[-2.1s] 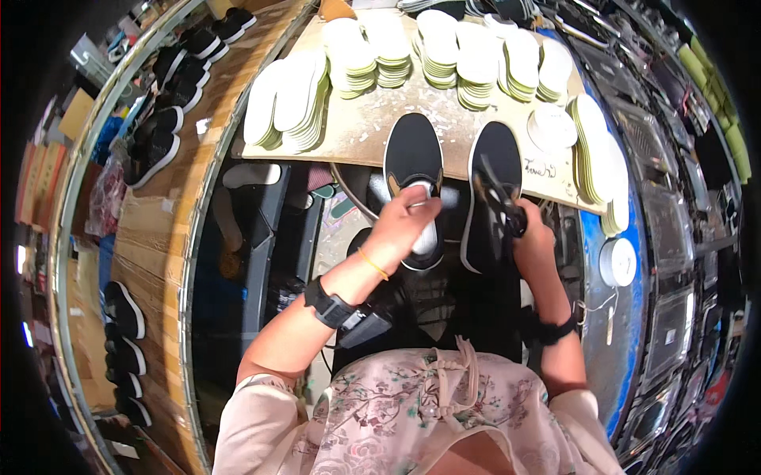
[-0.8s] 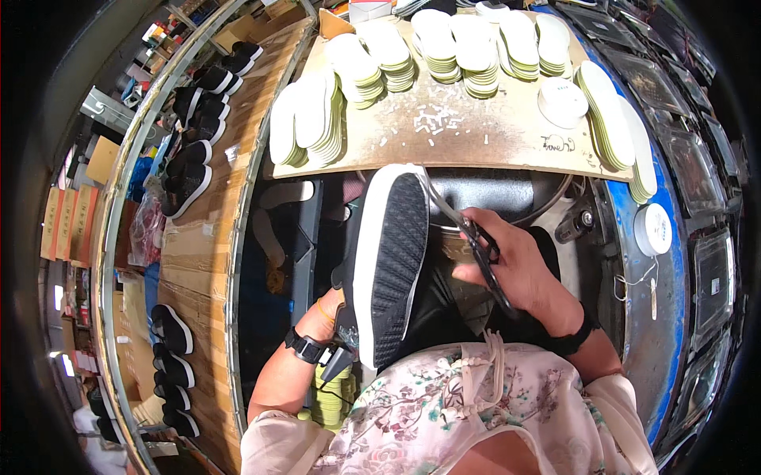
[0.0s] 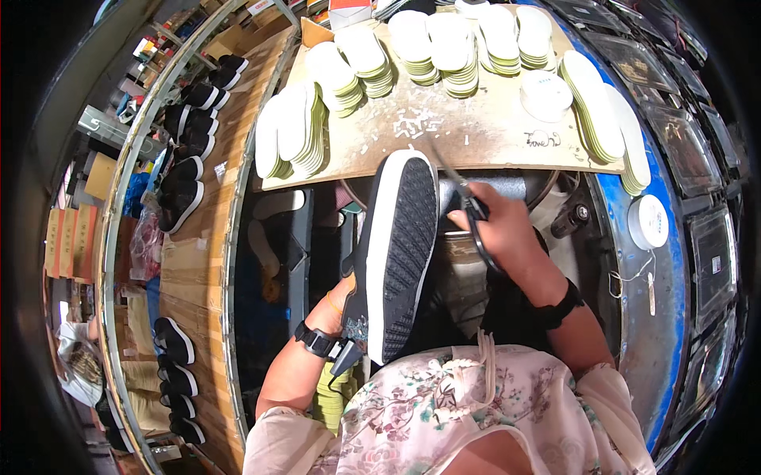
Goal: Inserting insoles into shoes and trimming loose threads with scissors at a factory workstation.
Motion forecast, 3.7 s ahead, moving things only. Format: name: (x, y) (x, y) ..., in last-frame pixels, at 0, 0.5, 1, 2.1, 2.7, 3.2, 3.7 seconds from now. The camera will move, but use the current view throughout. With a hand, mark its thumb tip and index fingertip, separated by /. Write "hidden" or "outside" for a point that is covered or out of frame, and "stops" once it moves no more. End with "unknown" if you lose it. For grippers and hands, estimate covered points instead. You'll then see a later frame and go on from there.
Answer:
black slip-on shoe: hidden (422, 220) (388, 184) (394, 193) (394, 193) (398, 183) (396, 181)
black slip-on shoe: (397, 252) (367, 212) (452, 185) (451, 185) (451, 185) (454, 184) (458, 170)
black-handled scissors: (470, 204) (651, 334) hidden hidden hidden hidden hidden
white and green insole: hidden hidden hidden outside (370, 259) (404, 205) (400, 196)
white and green insole: hidden hidden hidden outside (434, 251) (449, 218) (460, 188)
left hand: (382, 267)/(403, 262) (369, 251)/(373, 242) (414, 215)/(405, 204) outside (361, 326)/(362, 312) (406, 242)/(408, 233) (400, 234)/(402, 232)
right hand: (455, 221)/(470, 189) (656, 325)/(669, 318) (627, 165)/(630, 147) (651, 32)/(651, 24) (489, 331)/(475, 325) (473, 269)/(458, 259) (466, 227)/(469, 227)

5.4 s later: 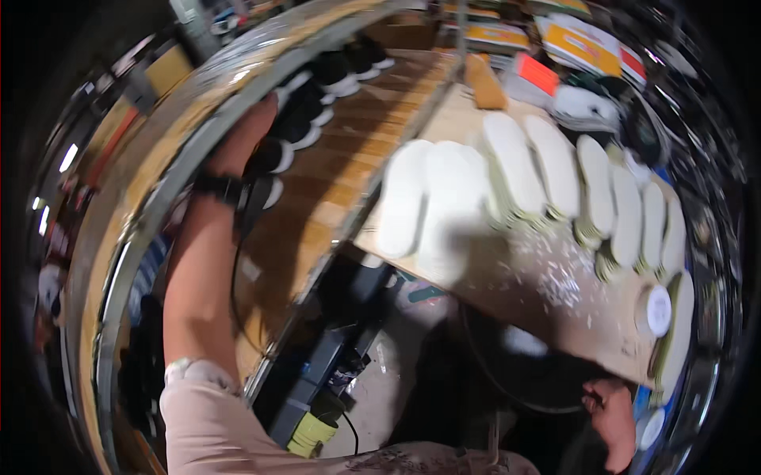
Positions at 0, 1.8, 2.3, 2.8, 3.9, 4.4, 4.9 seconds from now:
black-handled scissors: hidden outside outside outside outside outside (578, 448)
black slip-on shoe: hidden hidden hidden hidden (534, 337) (525, 342) (512, 394)
black slip-on shoe: hidden hidden hidden hidden (576, 381) (563, 385) (466, 440)

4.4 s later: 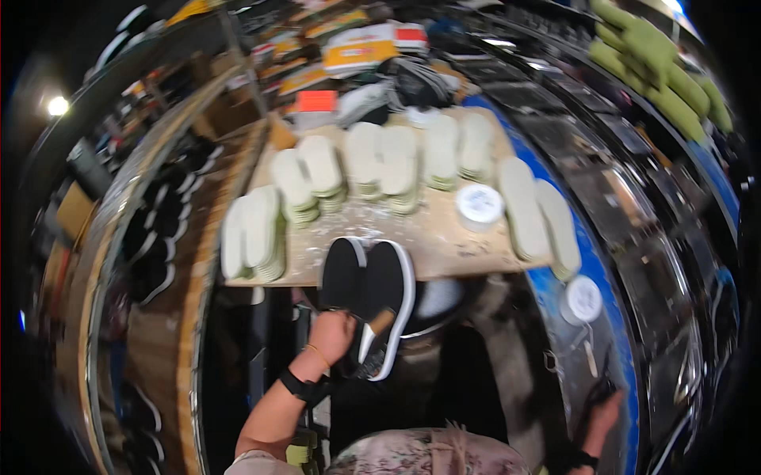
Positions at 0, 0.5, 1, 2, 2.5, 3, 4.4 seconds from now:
black-handled scissors: (601, 389) (410, 346) (375, 333) (605, 387) hidden hidden hidden
black slip-on shoe: (341, 291) (336, 329) (346, 323) (361, 317) (331, 288) (315, 303) (315, 303)
black slip-on shoe: (386, 306) (295, 368) (311, 378) (302, 328) (371, 297) (345, 304) (345, 304)
white and green insole: hidden (222, 240) (222, 240) (222, 240) (222, 240) (213, 237) (293, 349)
white and green insole: hidden (248, 229) (248, 229) (248, 229) (248, 229) (248, 229) (332, 363)
left hand: (352, 320)/(349, 320) (308, 376)/(316, 370) (293, 401)/(301, 395) (333, 343)/(343, 339) (354, 317)/(354, 308) (240, 273)/(229, 254) (317, 402)/(314, 380)
right hand: (604, 399)/(618, 387) (425, 362)/(416, 333) (373, 349)/(382, 321) (604, 391)/(616, 382) (532, 282)/(534, 265) (295, 265)/(293, 249) (395, 417)/(386, 407)

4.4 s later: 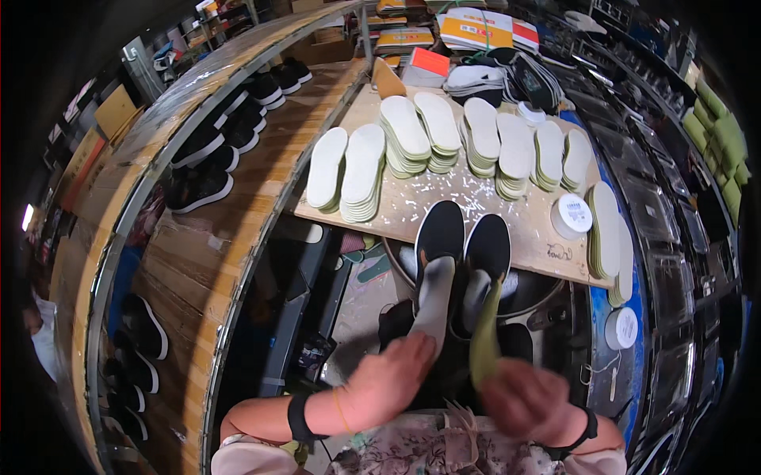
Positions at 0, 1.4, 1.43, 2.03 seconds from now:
black slip-on shoe: (485, 264) (500, 257) (496, 259) (482, 253)
white and green insole: (433, 303) (443, 260) (439, 261) hidden
white and green insole: (485, 327) (500, 279) (496, 278) hidden
left hand: (419, 366)/(425, 341) (435, 297)/(432, 295) (433, 297)/(431, 295) (443, 299)/(438, 288)
right hand: (504, 393)/(503, 381) (495, 316)/(496, 306) (495, 311)/(495, 302) (461, 304)/(455, 281)

